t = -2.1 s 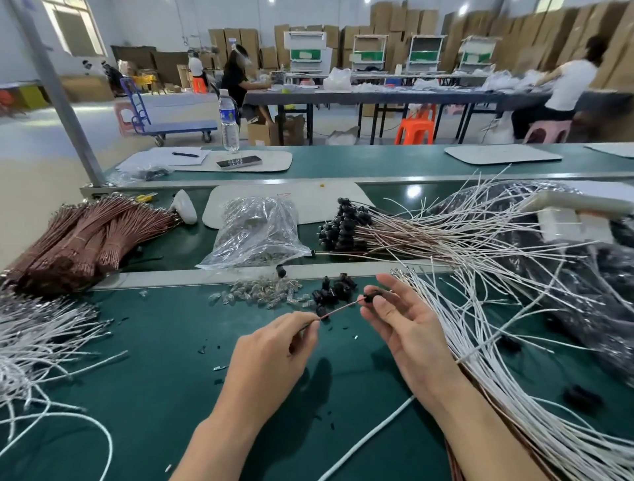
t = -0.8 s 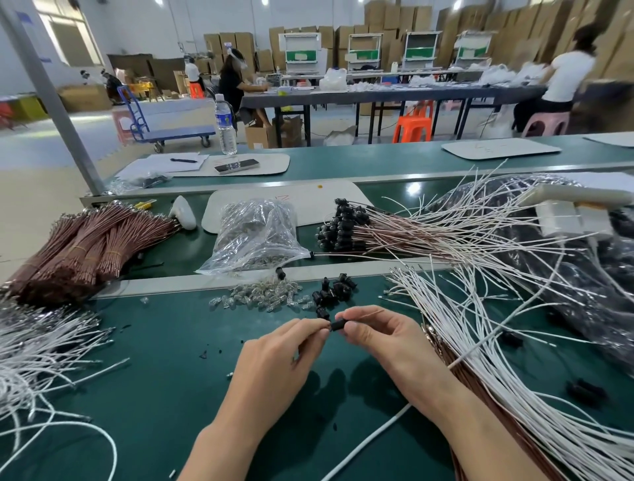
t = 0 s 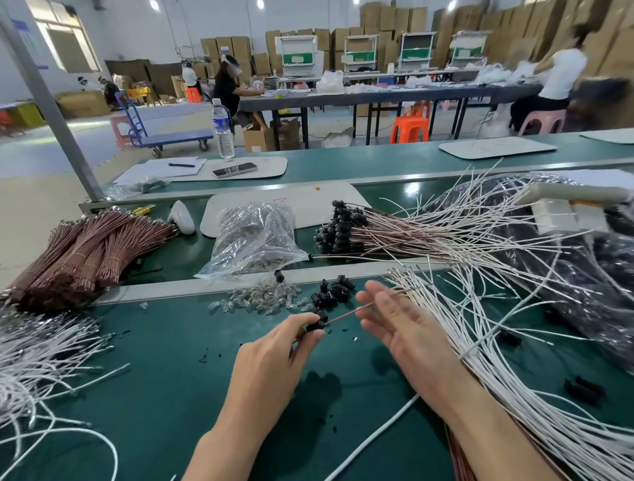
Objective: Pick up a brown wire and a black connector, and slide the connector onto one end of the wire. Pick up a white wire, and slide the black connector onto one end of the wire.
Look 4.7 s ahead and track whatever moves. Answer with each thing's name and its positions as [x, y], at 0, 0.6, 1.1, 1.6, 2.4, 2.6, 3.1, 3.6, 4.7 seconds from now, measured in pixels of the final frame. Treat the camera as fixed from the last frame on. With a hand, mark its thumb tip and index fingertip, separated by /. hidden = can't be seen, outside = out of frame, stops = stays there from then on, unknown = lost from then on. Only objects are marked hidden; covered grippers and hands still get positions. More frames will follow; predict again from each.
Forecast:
brown wire: [349, 313] [474, 281] [509, 285] [525, 279] [475, 287] [478, 286] [471, 288] [459, 288] [432, 293]
black connector: [316, 325] [440, 274] [473, 271] [493, 263] [441, 281] [444, 280] [435, 282] [408, 292] [381, 305]
white wire: hidden hidden hidden [426, 280] [319, 334] [300, 336] [284, 330] [266, 337] [278, 336]
left hand: [320, 333]/[317, 321] [341, 340]/[342, 326] [425, 328]/[456, 318] [401, 269]/[426, 269] [319, 335]/[317, 324] [371, 325]/[371, 310] [339, 314]/[346, 317] [338, 312]/[342, 316] [350, 313]/[352, 316]
right hand: [381, 299]/[364, 287] [457, 273]/[445, 264] [480, 274]/[477, 264] [505, 269]/[490, 257] [450, 281]/[438, 267] [452, 281]/[443, 270] [441, 285]/[434, 267] [417, 293]/[411, 271] [392, 305]/[383, 287]

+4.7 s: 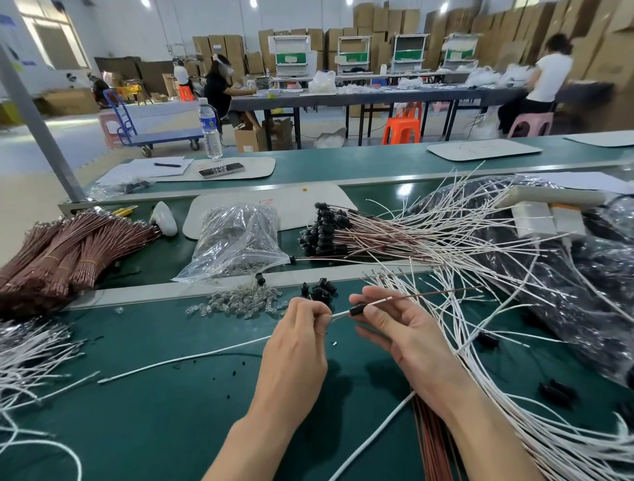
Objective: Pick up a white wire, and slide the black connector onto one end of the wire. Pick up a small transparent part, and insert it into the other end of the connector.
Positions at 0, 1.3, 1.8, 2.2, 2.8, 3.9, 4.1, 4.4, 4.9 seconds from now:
brown wire: [408, 297] [382, 306] [387, 313] [346, 315] [339, 294] [417, 301] [421, 302] stops
black connector: [358, 309] [346, 317] [344, 321] [302, 316] [291, 297] [369, 303] stops
white wire: [253, 341] [329, 326] [366, 311] [387, 298] [353, 284] [407, 291] [409, 292] stops
left hand: [326, 317]/[328, 321] [335, 325]/[338, 325] [335, 326]/[336, 322] [293, 322]/[295, 316] [276, 305]/[279, 306] [320, 313]/[327, 313] [321, 311]/[327, 315] [327, 315]/[333, 319] [330, 322]/[334, 325]
right hand: [368, 309]/[361, 290] [400, 287]/[391, 284] [476, 271]/[470, 273] [495, 276]/[492, 279] [466, 280]/[462, 277] [373, 298]/[359, 289] [365, 305]/[356, 292] [356, 311]/[356, 293] [355, 310]/[357, 295]

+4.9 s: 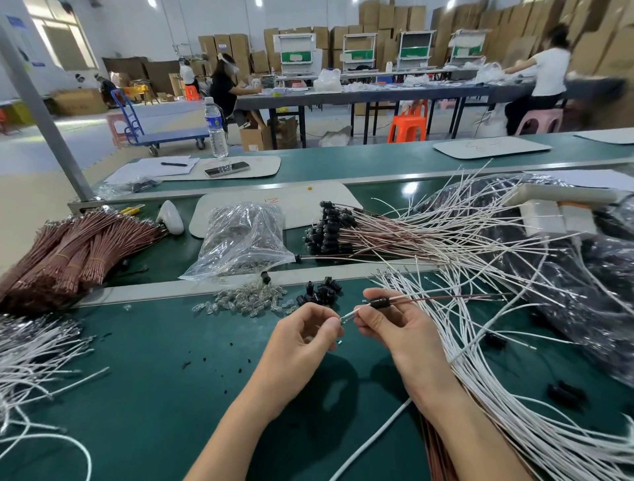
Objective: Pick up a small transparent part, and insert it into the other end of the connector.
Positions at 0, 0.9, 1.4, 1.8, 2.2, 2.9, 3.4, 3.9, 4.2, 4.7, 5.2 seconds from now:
brown wire: [430, 299] [425, 306] [428, 308] [424, 305] [424, 307] [434, 307] [434, 310] [440, 312] [440, 312] [437, 313] [434, 309]
black connector: [379, 303] [373, 308] [368, 311] [369, 311] [364, 312] [375, 310] [375, 311] [382, 307] stops
white wire: [418, 294] [413, 299] [417, 304] [416, 303] [413, 305] [422, 307] [426, 308] [430, 309] [430, 309] [429, 310] [426, 304]
small transparent part: hidden hidden hidden hidden hidden hidden hidden [336, 308] [347, 312] [353, 312] [352, 314]
left hand: [335, 321]/[340, 324] [331, 317]/[336, 326] [340, 318]/[341, 325] [339, 318]/[343, 327] [342, 317]/[347, 328] [315, 306]/[318, 307] [295, 312]/[289, 311] [332, 312]/[334, 303] [343, 312]/[346, 309] [347, 315]/[346, 313] [348, 317]/[347, 315]
right hand: [360, 309]/[363, 294] [355, 314]/[351, 297] [350, 317]/[346, 299] [352, 314]/[349, 294] [351, 316]/[342, 298] [355, 314]/[356, 306] [359, 316]/[356, 304] [366, 310]/[364, 298] stops

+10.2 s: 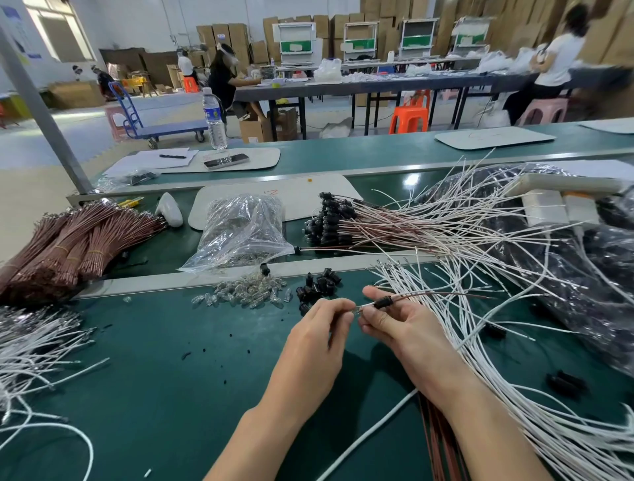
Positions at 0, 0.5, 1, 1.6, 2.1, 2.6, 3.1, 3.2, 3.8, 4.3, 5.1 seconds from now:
brown wire: [430, 293] [432, 292] [429, 292] [427, 291] [424, 299] [425, 296] [418, 295] [416, 287] [409, 297] [412, 297] [408, 302]
black connector: [382, 303] [386, 302] [382, 305] [379, 303] [374, 302] [379, 299] [369, 295] [365, 293] [352, 305] [349, 301] [330, 306]
white wire: [424, 292] [426, 291] [423, 292] [421, 291] [418, 292] [420, 291] [414, 291] [412, 283] [405, 297] [408, 294] [404, 300]
small transparent part: [356, 309] [348, 308] [356, 313] [357, 315] [350, 314] [351, 312] [344, 307] [340, 302] [343, 309] [336, 301] hidden
left hand: [349, 315]/[356, 307] [342, 311]/[351, 308] [351, 317]/[358, 311] [355, 322]/[368, 311] [350, 319]/[355, 309] [356, 322]/[354, 306] [348, 314]/[347, 306] [343, 309]/[342, 302] [344, 316]/[348, 305] [346, 307]/[339, 293] [340, 304]/[325, 317]
right hand: [361, 310]/[357, 300] [364, 309]/[363, 293] [360, 313]/[360, 295] [359, 311]/[355, 297] [360, 306]/[353, 292] [364, 308]/[360, 291] [370, 290]/[357, 286] [381, 282]/[360, 288] [359, 296]/[339, 295] [361, 300]/[354, 292] [350, 306]/[346, 300]

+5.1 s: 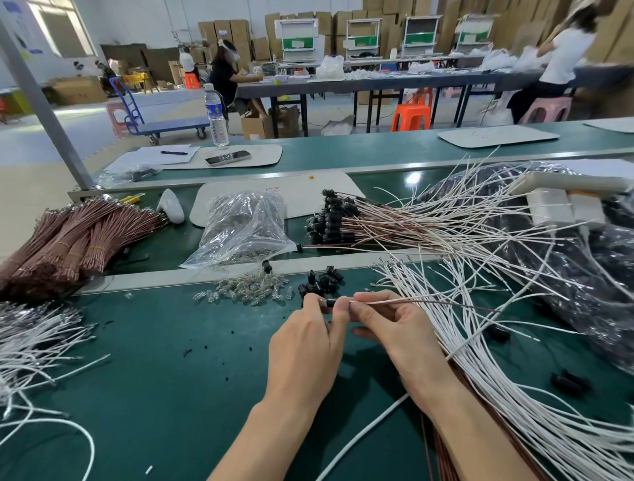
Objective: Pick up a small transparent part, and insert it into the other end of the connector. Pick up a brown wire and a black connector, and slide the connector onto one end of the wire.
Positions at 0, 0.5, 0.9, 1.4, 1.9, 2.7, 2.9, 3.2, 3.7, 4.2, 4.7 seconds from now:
brown wire: [412, 300] [407, 300] [404, 299] [423, 304] [420, 304] [359, 194] [392, 202] hidden hidden hidden hidden
black connector: [333, 303] [327, 310] [343, 300] [329, 310] [329, 310] [269, 208] [332, 192] hidden hidden hidden hidden
white wire: [408, 299] [407, 299] [402, 297] [416, 302] [413, 302] [359, 192] [395, 200] hidden hidden hidden hidden
left hand: [343, 302]/[328, 315] [338, 311]/[326, 325] [347, 307]/[354, 299] [346, 306]/[326, 318] [341, 304]/[330, 320] [273, 202]/[280, 208] [320, 173]/[321, 183] [371, 267]/[368, 274] [426, 341]/[407, 349] [346, 313]/[356, 321] [216, 295]/[221, 292]
right hand: [353, 304]/[350, 298] [356, 308]/[351, 307] [363, 292]/[348, 292] [353, 299]/[340, 296] [352, 302]/[336, 297] [424, 182]/[404, 181] [431, 172]/[426, 193] [441, 244]/[432, 236] [461, 323]/[447, 294] [443, 325]/[432, 311] [374, 300]/[363, 286]

